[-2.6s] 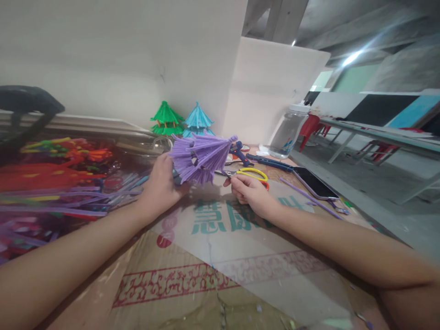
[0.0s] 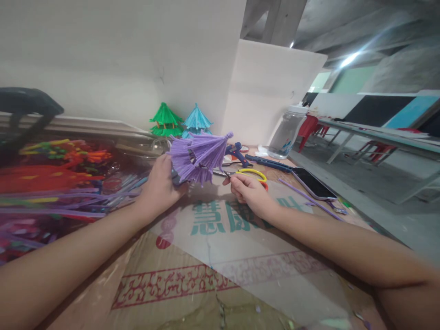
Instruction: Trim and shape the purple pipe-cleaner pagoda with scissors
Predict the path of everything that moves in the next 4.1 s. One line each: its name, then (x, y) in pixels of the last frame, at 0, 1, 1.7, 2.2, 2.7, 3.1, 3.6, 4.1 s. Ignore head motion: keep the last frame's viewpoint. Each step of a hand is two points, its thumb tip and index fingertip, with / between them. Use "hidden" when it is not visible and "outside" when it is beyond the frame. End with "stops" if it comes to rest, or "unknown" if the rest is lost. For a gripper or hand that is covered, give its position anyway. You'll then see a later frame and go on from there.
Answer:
purple pipe-cleaner pagoda: (195, 159) hidden (181, 150) stops
small pink thread snips: (228, 176) (221, 188) (227, 203) stops
smartphone in lilac case: (313, 183) (313, 183) (303, 175) (316, 165) (263, 200) (268, 203) stops
right hand: (225, 177)/(225, 187) (219, 188)/(218, 191) (296, 182)/(305, 178) (308, 173)/(313, 159) (260, 210)/(261, 183) (282, 194)/(278, 212) (277, 188)/(272, 195) (261, 245)/(259, 186)

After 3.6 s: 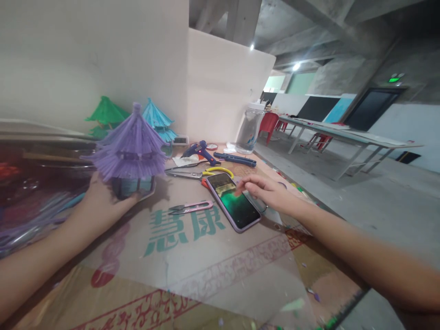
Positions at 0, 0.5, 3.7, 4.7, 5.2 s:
purple pipe-cleaner pagoda: (133, 152) (134, 153) (144, 159) (149, 160) (149, 161)
small pink thread snips: (191, 208) (191, 208) (185, 211) (185, 177) (184, 174)
smartphone in lilac case: (233, 201) (231, 200) (275, 176) stops
left hand: (143, 186)/(135, 169) (145, 185)/(134, 163) (146, 188)/(139, 170) (149, 190)/(139, 165) (150, 188)/(144, 163)
right hand: (239, 184)/(237, 191) (229, 244)/(225, 183) (187, 214)/(192, 213) (187, 181)/(188, 185) (191, 174)/(191, 176)

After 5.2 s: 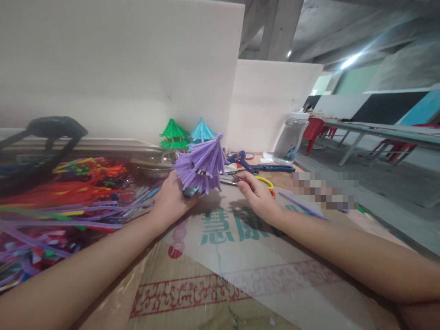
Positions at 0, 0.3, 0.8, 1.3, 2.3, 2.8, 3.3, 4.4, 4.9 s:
right hand: (236, 182)/(234, 183) (233, 186)/(234, 188) stops

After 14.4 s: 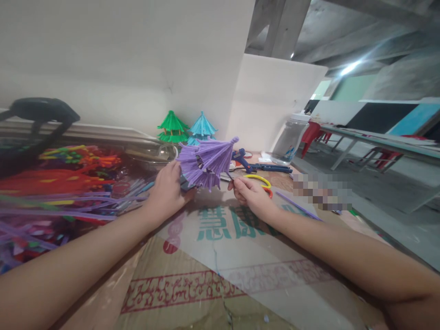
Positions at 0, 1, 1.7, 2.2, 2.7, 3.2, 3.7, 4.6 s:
purple pipe-cleaner pagoda: (203, 164) (205, 164) (205, 164) (199, 160) (203, 162) (203, 163) (202, 162) (193, 162)
left hand: (192, 187)/(188, 164) (193, 186)/(188, 165) (193, 186)/(187, 165) (195, 185)/(190, 162) (192, 186)/(188, 164) (193, 187)/(187, 163) (193, 186)/(187, 163) (189, 189)/(186, 180)

